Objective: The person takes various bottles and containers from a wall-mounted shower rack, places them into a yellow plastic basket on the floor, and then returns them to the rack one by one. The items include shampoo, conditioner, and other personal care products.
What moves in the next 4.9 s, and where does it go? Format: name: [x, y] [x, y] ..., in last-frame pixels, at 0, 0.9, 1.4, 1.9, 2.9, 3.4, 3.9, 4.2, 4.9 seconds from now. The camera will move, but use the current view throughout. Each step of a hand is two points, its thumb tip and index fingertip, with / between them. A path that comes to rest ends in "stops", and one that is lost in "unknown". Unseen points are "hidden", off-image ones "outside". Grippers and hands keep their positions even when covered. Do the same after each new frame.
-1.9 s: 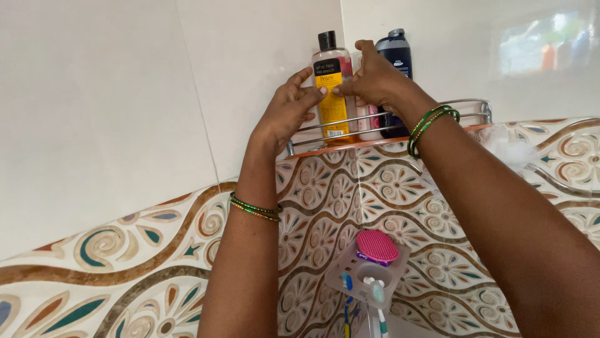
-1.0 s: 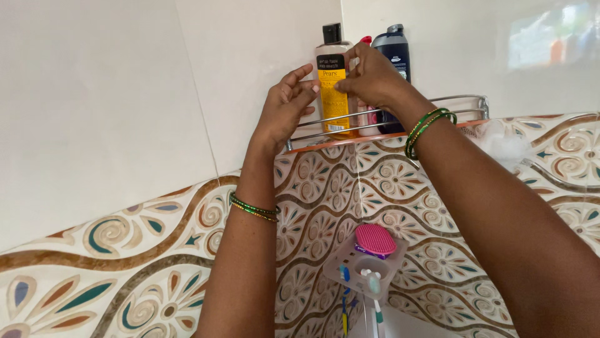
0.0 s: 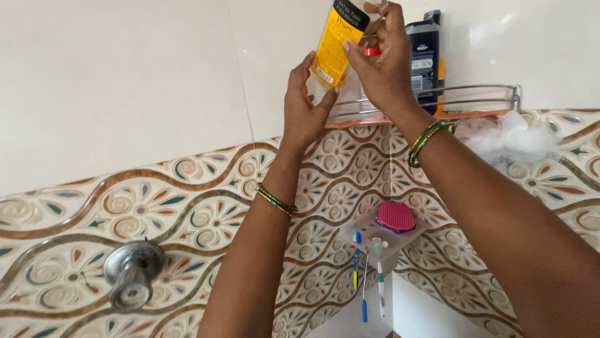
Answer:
yellow Pears body wash bottle with black cap: [341, 38] [281, 178] [240, 263] outside outside hidden hidden hidden hidden
left hand: [336, 91]/[312, 54] [268, 191]/[249, 158] [230, 267]/[208, 231] outside/[111, 329] outside unknown
right hand: [348, 43]/[367, 11] [286, 183]/[294, 147] [250, 264]/[244, 222] outside/[158, 311] outside unknown

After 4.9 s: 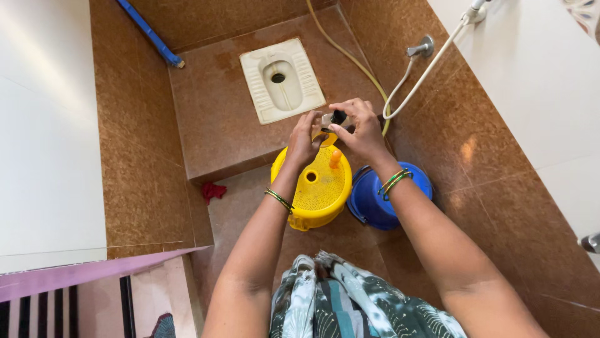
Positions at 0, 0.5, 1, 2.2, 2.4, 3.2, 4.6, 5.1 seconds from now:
yellow Pears body wash bottle with black cap: [328, 129] [308, 131] [303, 145] [304, 157] [304, 159] [310, 151] [310, 151] hidden
left hand: [325, 137]/[321, 114] [295, 136]/[291, 120] [284, 158]/[280, 148] [293, 169]/[283, 153] [293, 169]/[283, 152] [291, 161]/[281, 140] outside unknown
right hand: [333, 127]/[333, 107] [307, 123]/[306, 112] [299, 138]/[299, 129] [295, 151]/[297, 143] [295, 153]/[298, 144] [304, 142]/[308, 133] outside unknown

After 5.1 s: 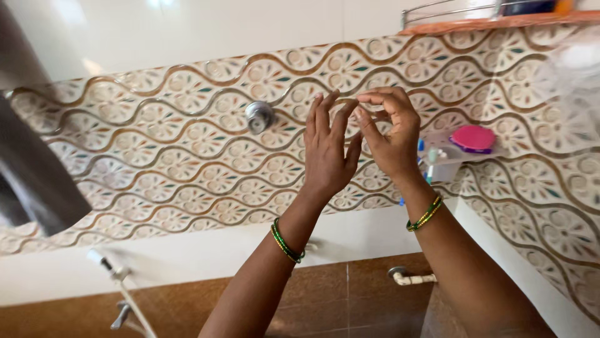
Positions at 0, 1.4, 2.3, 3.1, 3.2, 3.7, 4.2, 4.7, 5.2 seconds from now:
dark blue shampoo bottle: [527, 7] [527, 7] outside outside outside outside outside outside outside
left hand: [357, 136]/[352, 101] outside outside outside outside outside outside outside outside
right hand: [358, 111]/[360, 99] outside outside outside outside outside outside outside outside

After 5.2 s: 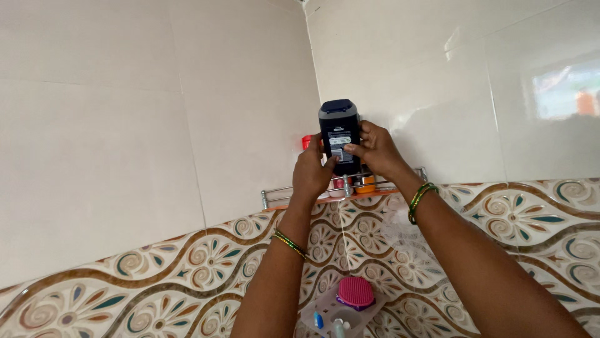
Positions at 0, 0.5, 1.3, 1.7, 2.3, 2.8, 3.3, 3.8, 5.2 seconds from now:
dark blue shampoo bottle: [341, 138] [358, 128] [357, 202] [340, 263] outside outside outside outside hidden
left hand: [338, 158]/[322, 134] [353, 155]/[334, 123] [353, 214]/[331, 182] [346, 273]/[319, 240] outside outside outside outside unknown
right hand: [347, 148]/[346, 129] [364, 144]/[368, 123] [367, 224]/[368, 193] [357, 286]/[352, 252] outside outside outside outside unknown

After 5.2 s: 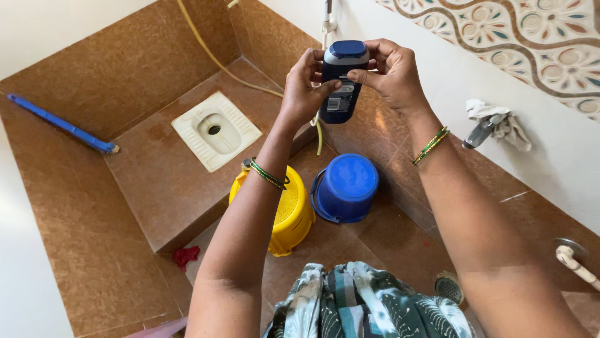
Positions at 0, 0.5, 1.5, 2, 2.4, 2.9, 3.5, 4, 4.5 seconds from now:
dark blue shampoo bottle: [342, 82] [294, 108] [243, 156] [236, 174] [234, 187] [241, 192] [247, 193] stops
left hand: [342, 85]/[332, 59] [288, 112]/[278, 92] [230, 160]/[220, 147] [223, 175]/[212, 168] [224, 187]/[213, 183] [229, 193]/[219, 189] [236, 195]/[227, 192] stops
right hand: [350, 75]/[355, 49] [290, 105]/[288, 82] [236, 158]/[229, 145] [233, 172]/[228, 160] [235, 180]/[231, 172] [239, 187]/[235, 180] [243, 190]/[240, 183] stops

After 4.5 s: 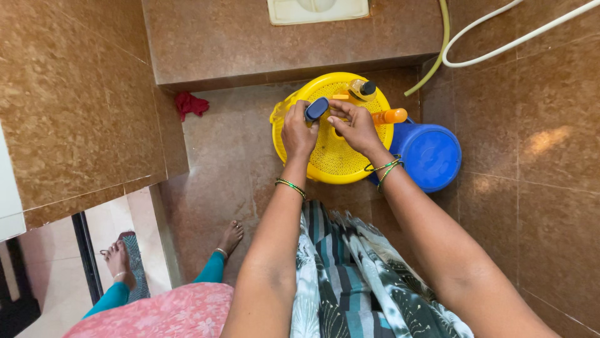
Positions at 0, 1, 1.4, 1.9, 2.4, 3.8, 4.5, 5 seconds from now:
left hand: [317, 121]/[308, 106] [349, 115]/[323, 85] [442, 84]/[426, 49] outside unknown
right hand: [330, 120]/[328, 104] [378, 103]/[380, 87] [495, 93]/[499, 73] outside unknown

